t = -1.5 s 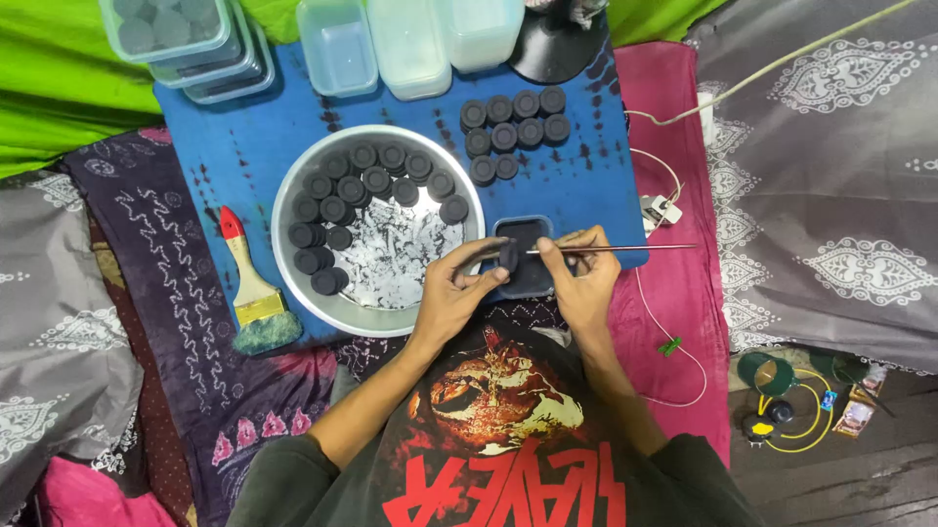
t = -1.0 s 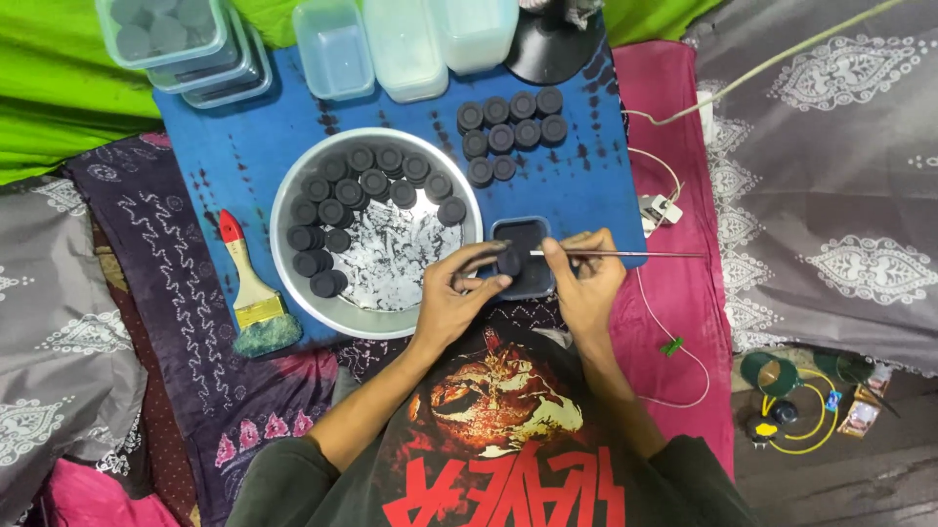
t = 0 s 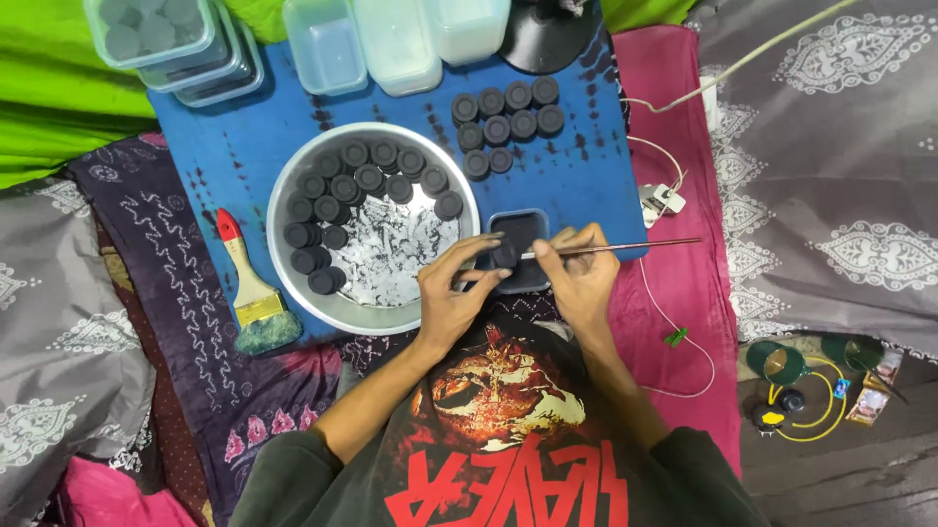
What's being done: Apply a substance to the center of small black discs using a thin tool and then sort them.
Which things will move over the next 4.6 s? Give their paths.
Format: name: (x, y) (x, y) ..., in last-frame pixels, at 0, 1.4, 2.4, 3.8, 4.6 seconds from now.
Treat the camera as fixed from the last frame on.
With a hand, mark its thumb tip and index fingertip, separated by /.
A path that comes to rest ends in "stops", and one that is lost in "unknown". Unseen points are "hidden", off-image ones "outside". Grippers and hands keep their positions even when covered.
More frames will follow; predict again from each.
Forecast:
thin red-handled paintbrush: (608, 247) (595, 236) (582, 235) (590, 230) (586, 228)
left hand: (506, 265)/(499, 243) (503, 269)/(494, 240) (503, 270)/(494, 247) (501, 280)/(498, 268) (501, 282)/(498, 269)
right hand: (536, 241)/(562, 252) (536, 240)/(556, 247) (531, 235)/(550, 244) (536, 235)/(552, 243) (529, 231)/(548, 236)

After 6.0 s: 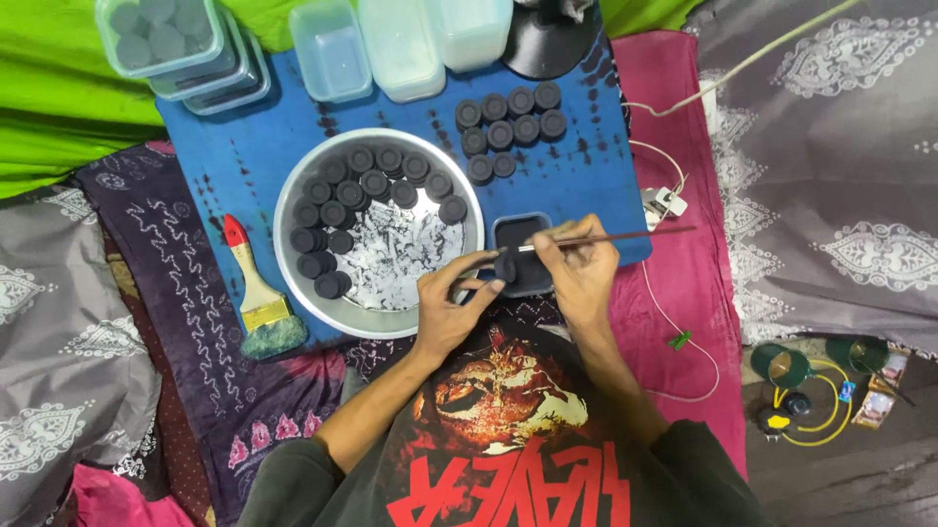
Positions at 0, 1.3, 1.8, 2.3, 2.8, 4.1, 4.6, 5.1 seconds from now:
left hand: (501, 279)/(495, 255) (493, 268)/(494, 249) (490, 269)/(492, 251) (491, 268)/(492, 252) (488, 265)/(492, 248) (488, 262)/(489, 246) (495, 264)/(500, 250) (498, 264)/(503, 252)
right hand: (537, 237)/(560, 245) (522, 237)/(548, 245) (522, 231)/(546, 238) (527, 238)/(552, 245) (514, 256)/(543, 256) (537, 239)/(559, 248) (523, 246)/(548, 249) (524, 242)/(550, 247)

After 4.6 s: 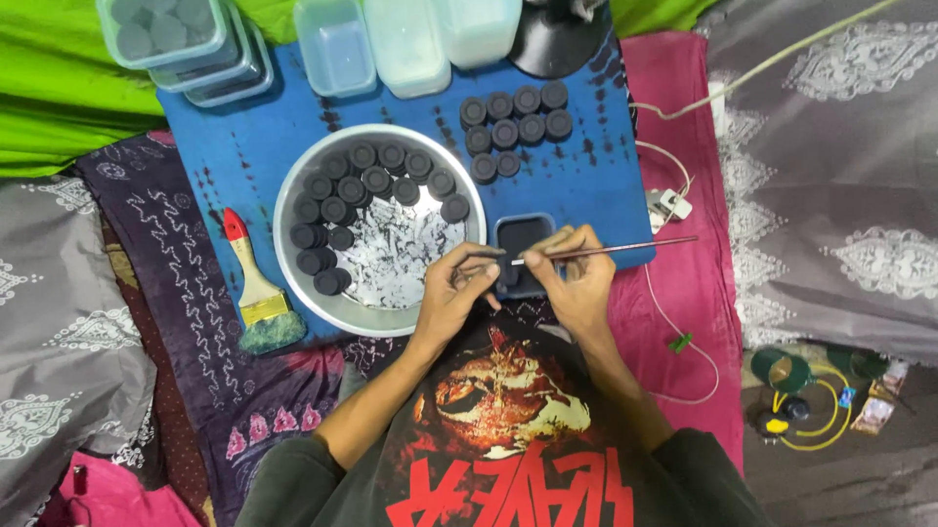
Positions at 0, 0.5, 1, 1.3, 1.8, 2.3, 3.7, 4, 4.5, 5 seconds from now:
thin red-handled paintbrush: (602, 250) (603, 247) (598, 238) (596, 247) (594, 251) (600, 256) (621, 260) (621, 255) (610, 248) (608, 247)
left hand: (496, 269)/(501, 254) (498, 269)/(504, 256) (500, 272)/(501, 259) (498, 272)/(500, 257) (499, 272)/(497, 258) (501, 273)/(496, 242) (507, 277)/(495, 240) stops
right hand: (524, 251)/(550, 255) (526, 247)/(552, 253) (533, 239)/(557, 245) (526, 250)/(549, 255) (523, 253)/(548, 258) (526, 258)/(552, 260) (546, 256)/(571, 262) (556, 255)/(574, 261) (547, 250)/(566, 256) (544, 245)/(566, 252)

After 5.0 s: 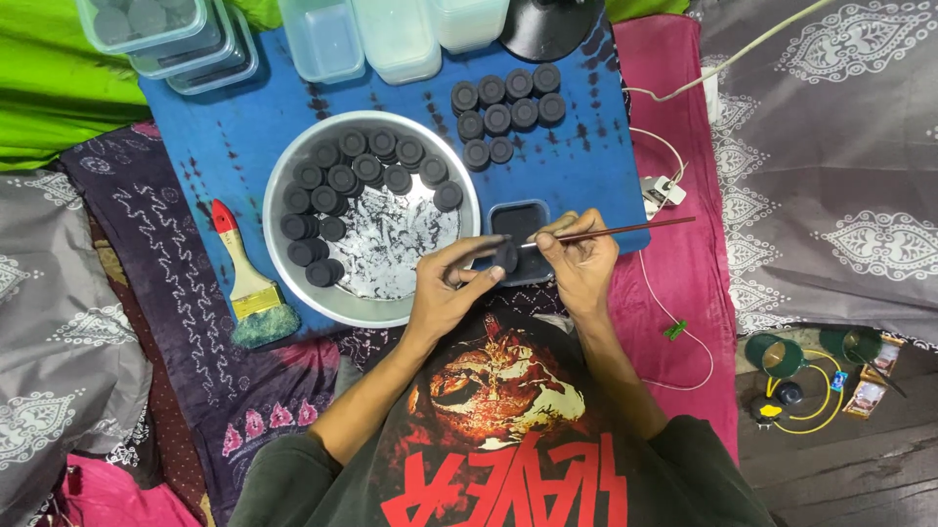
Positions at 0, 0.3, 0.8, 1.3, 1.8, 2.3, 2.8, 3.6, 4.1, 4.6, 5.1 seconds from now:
thin red-handled paintbrush: (604, 233) (607, 236) (605, 242) (601, 249) (603, 235) (600, 230) (598, 239) (599, 242) (598, 228) (588, 236) (546, 217)
left hand: (506, 270)/(501, 240) (507, 277)/(490, 224) (509, 278)/(492, 228) (510, 276)/(491, 229) (501, 266)/(500, 241) (498, 264)/(498, 237) (499, 262)/(500, 236) (502, 260)/(502, 233) (501, 262)/(500, 236) (501, 255)/(497, 228) (502, 250)/(492, 234)
right hand: (539, 232)/(561, 238) (537, 233)/(562, 239) (532, 236)/(557, 244) (528, 246)/(553, 250) (531, 235)/(555, 238) (530, 229)/(553, 236) (520, 243)/(549, 244) (523, 240)/(549, 245) (525, 230)/(550, 235) (528, 236)/(549, 240) (511, 248)/(510, 230)

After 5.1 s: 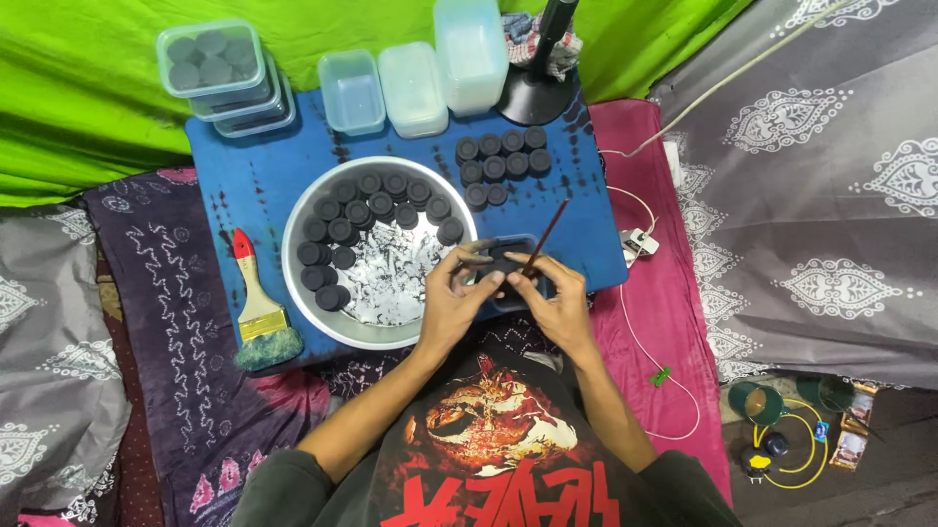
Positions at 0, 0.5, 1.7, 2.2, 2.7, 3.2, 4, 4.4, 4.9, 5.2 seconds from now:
thin red-handled paintbrush: (539, 244) (528, 306) (584, 243) (591, 243) (585, 255) (590, 260) (592, 243) (584, 250) (585, 242) (591, 242)
small black disc: (504, 265) (492, 277) (498, 288) (497, 287) (494, 291) (490, 286) (496, 295) (495, 297) (495, 300) (494, 291)
left hand: (500, 273)/(491, 260) (501, 293)/(481, 242) (504, 305)/(497, 273) (504, 305)/(498, 274) (504, 308)/(498, 276) (496, 308)/(492, 265) (496, 316)/(488, 255) (496, 318)/(490, 256) (495, 322)/(490, 260) (495, 315)/(495, 265)
right hand: (508, 272)/(508, 256) (505, 278)/(493, 265) (524, 262)/(533, 261) (524, 271)/(533, 269) (520, 284)/(526, 285) (516, 285)/(532, 288) (524, 262)/(536, 266) (516, 278)/(532, 281) (516, 266)/(530, 269) (527, 254)/(538, 261)

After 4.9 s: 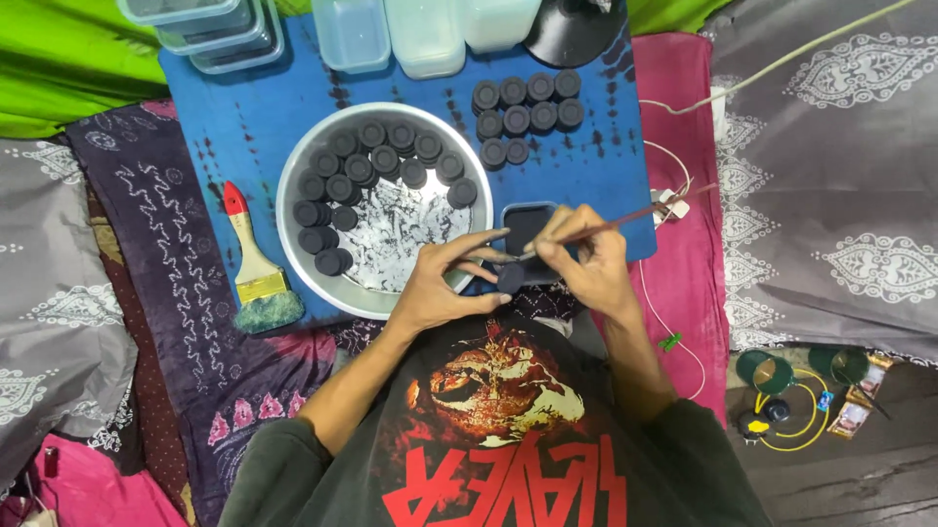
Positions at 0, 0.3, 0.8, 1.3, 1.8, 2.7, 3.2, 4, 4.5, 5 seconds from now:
thin red-handled paintbrush: (617, 221) (623, 221) (626, 235) (620, 259) (628, 239) (627, 233) (626, 227) (622, 240) (618, 230) (608, 215)
small black disc: (510, 278) (509, 270) (511, 263) (518, 261) (521, 260) (521, 257) (520, 257) (515, 247) (513, 238) (512, 225)
left hand: (508, 302)/(507, 234) (509, 295)/(512, 241) (510, 281)/(510, 240) (518, 279)/(519, 237) (519, 279)/(520, 243) (521, 274)/(517, 237) (519, 279)/(506, 247) (519, 263)/(503, 234) (522, 261)/(509, 217) (518, 243)/(506, 201)
right hand: (535, 243)/(551, 247) (549, 230)/(560, 237) (543, 236)/(560, 248) (537, 255)/(551, 262) (552, 237)/(568, 243) (549, 238)/(566, 245) (556, 230)/(569, 238) (544, 242)/(559, 251) (537, 235)/(555, 240) (523, 221)/(542, 224)

